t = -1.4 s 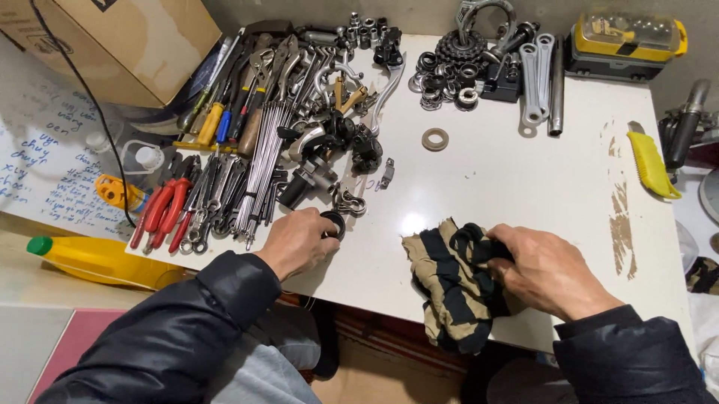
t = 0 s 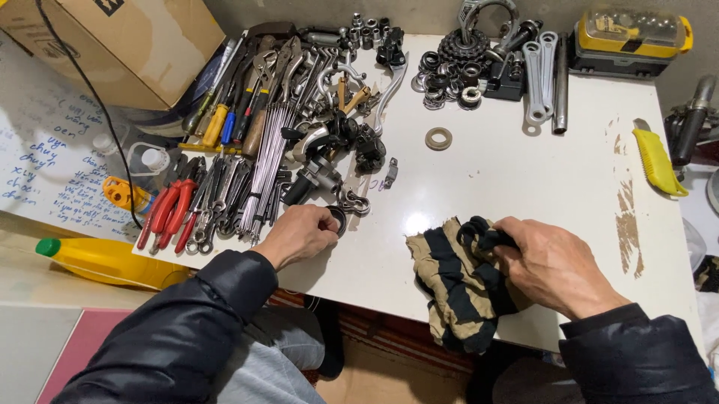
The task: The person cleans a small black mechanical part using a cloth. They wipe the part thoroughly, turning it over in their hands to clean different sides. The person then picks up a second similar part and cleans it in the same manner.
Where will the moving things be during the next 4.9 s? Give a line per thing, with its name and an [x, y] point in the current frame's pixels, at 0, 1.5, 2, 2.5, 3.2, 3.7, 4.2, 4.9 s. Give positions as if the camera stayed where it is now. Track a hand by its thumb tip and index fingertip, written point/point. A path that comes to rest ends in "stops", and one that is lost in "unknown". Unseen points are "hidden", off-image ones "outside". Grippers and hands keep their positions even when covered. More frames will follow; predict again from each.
black and tan striped cloth: [458, 281] [458, 283] [458, 282] [459, 282] [458, 282] [457, 281] [464, 275] [466, 249]
wide black ring: [335, 220] [339, 219] [341, 220] [348, 226] [351, 228] [386, 243] [371, 245] [352, 256]
left hand: [334, 237]/[333, 237] [345, 234]/[337, 236] [341, 232]/[340, 229] [350, 245]/[349, 239] [345, 222]/[345, 208] [390, 246]/[386, 234] [362, 255]/[356, 259] [359, 227]/[334, 219]
right hand: [499, 248]/[497, 232] [497, 251]/[492, 232] [496, 249]/[491, 234] [495, 251]/[494, 238] [496, 253]/[490, 234] [493, 254]/[487, 233] [505, 233]/[503, 213] [491, 252]/[496, 236]

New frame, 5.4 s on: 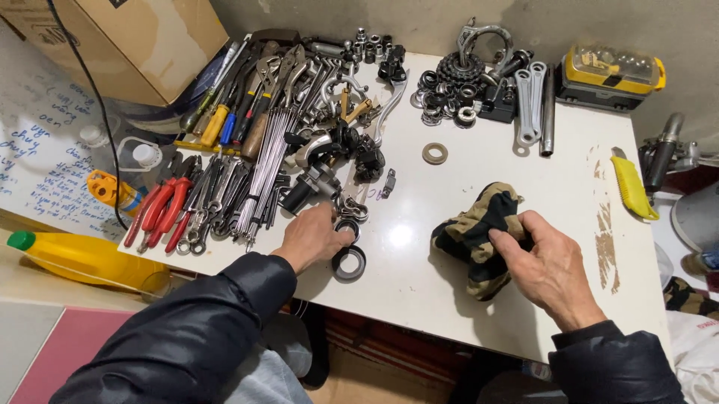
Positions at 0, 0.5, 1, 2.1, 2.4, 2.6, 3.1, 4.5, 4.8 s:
black and tan striped cloth: [480, 238] [483, 237] [459, 230] [487, 240] [478, 217] [477, 224] [478, 237] [482, 248] [468, 234]
small round black part: [346, 230] [348, 230] [388, 217] [466, 215] [454, 216] [460, 217] [463, 217] hidden hidden
left hand: [348, 235]/[329, 222] [350, 245]/[333, 223] [399, 234]/[396, 221] [475, 231]/[480, 213] [470, 221]/[480, 210] [457, 232]/[468, 238] [472, 229]/[483, 224] [471, 248]/[484, 242] [467, 238]/[478, 258]
right hand: [496, 233]/[519, 250] [504, 233]/[509, 239] [473, 228]/[470, 222] [489, 207]/[485, 208] [474, 217]/[477, 205] [478, 207]/[484, 217] [478, 203]/[483, 220] [489, 204]/[476, 211] [476, 216]/[470, 203]

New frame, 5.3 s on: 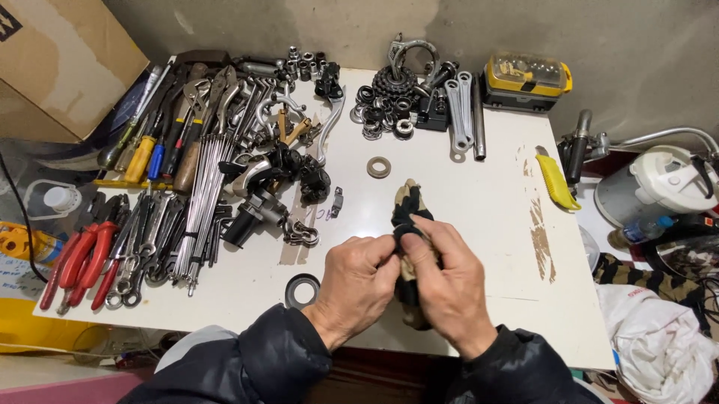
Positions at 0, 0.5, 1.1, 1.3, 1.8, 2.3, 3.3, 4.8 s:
black and tan striped cloth: [409, 247] [405, 251] [417, 265] [416, 259] [423, 260] [414, 262] [420, 240] [417, 226]
left hand: [395, 252]/[389, 274] [388, 256]/[382, 279] [412, 256]/[423, 248] [413, 257]/[421, 251] [421, 259]/[429, 248] [411, 258]/[419, 255] [413, 258]/[422, 266] [400, 265]/[397, 288]
right hand: [410, 241]/[405, 220] [407, 237]/[403, 218] [429, 219]/[405, 220] [427, 221]/[408, 228] [433, 221]/[415, 226] [426, 224]/[407, 233] [428, 232]/[423, 220] [416, 244]/[412, 226]

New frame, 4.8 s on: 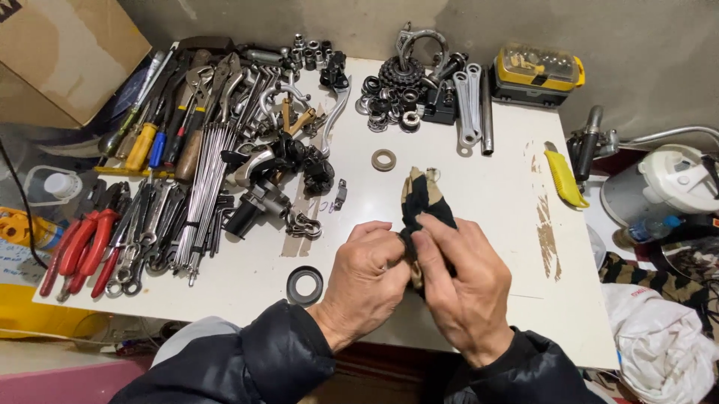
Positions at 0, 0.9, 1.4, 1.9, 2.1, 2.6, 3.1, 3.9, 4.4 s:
black and tan striped cloth: [422, 219] [429, 260] [417, 263] [420, 263] [417, 221] [411, 225] [411, 253] [421, 260] [418, 253]
small round black part: hidden [414, 233] [410, 236] [413, 237] [411, 238] [406, 241] [402, 244] [411, 242] [408, 243]
left hand: [403, 259]/[400, 281] [419, 245]/[423, 247] [414, 248]/[419, 236] [415, 251]/[419, 235] [405, 255]/[387, 271] [391, 253]/[383, 274] [406, 250]/[398, 270] [418, 254]/[425, 238] [413, 253]/[422, 240]
right hand: [421, 237]/[417, 219] [462, 209]/[430, 203] [432, 217]/[415, 220] [437, 216]/[419, 219] [414, 244]/[413, 219] [411, 244]/[411, 219] [413, 235]/[407, 216] [431, 220]/[441, 255] [425, 229]/[420, 210]

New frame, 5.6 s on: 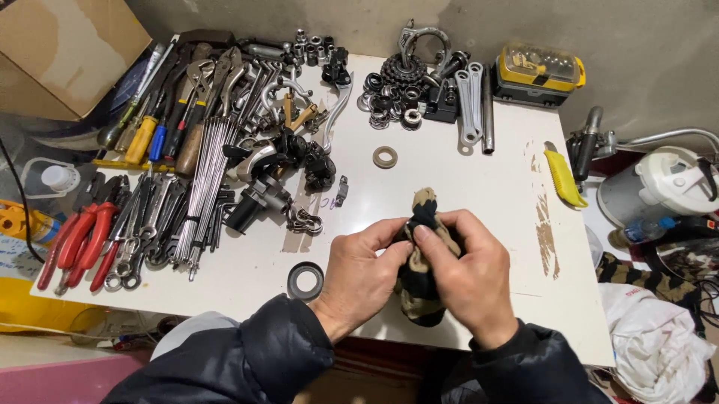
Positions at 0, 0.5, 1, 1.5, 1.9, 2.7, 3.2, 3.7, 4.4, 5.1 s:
black and tan striped cloth: [422, 260] [423, 262] [421, 268] [430, 259] [432, 251] [429, 246] [423, 248] [429, 266] [414, 257] [420, 257]
left hand: [410, 243]/[424, 225] [412, 248]/[424, 233] [412, 248]/[422, 232] [423, 239]/[425, 224] [428, 243]/[430, 231] [412, 250]/[426, 252] [405, 251]/[397, 267] [415, 248]/[427, 236] [403, 253]/[414, 261] [405, 256]/[419, 246]
right hand: [420, 232]/[426, 230] [424, 231]/[431, 241] [414, 236]/[420, 231] [448, 210]/[437, 207] [435, 226]/[435, 216] [421, 235]/[428, 236] [418, 233]/[426, 206] [434, 219]/[432, 226] [412, 246]/[414, 244] [420, 239]/[421, 235]

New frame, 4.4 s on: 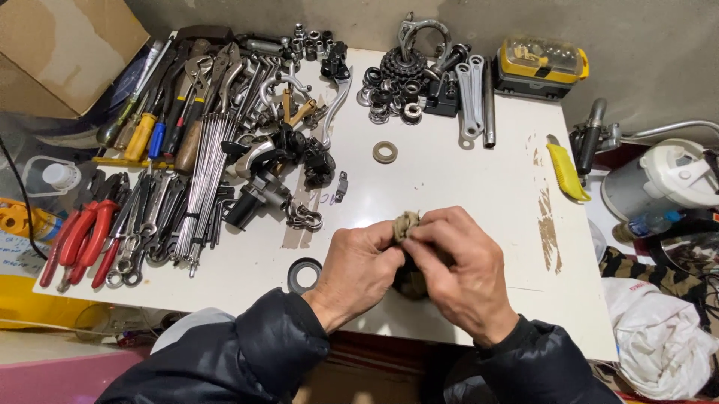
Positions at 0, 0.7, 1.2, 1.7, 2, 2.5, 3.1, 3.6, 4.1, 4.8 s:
black and tan striped cloth: [410, 252] [416, 253] [422, 270] [422, 270] [407, 246] [403, 249] [404, 247] [406, 250] [423, 278] [413, 249]
left hand: [400, 248]/[410, 257] [402, 252]/[416, 242] [411, 250]/[419, 236] [408, 247]/[422, 234] [394, 253]/[415, 248] [390, 252]/[410, 252] [400, 250]/[414, 240] [400, 252]/[415, 247] [416, 235]/[420, 216] [404, 247]/[423, 242]
right hand: [408, 242]/[410, 240] [416, 235]/[417, 230] [426, 224]/[420, 218] [426, 226]/[428, 236] [416, 245]/[406, 239] [413, 246]/[403, 244] [407, 244]/[402, 247] [410, 245]/[402, 242] [434, 219]/[424, 214] [412, 239]/[410, 227]

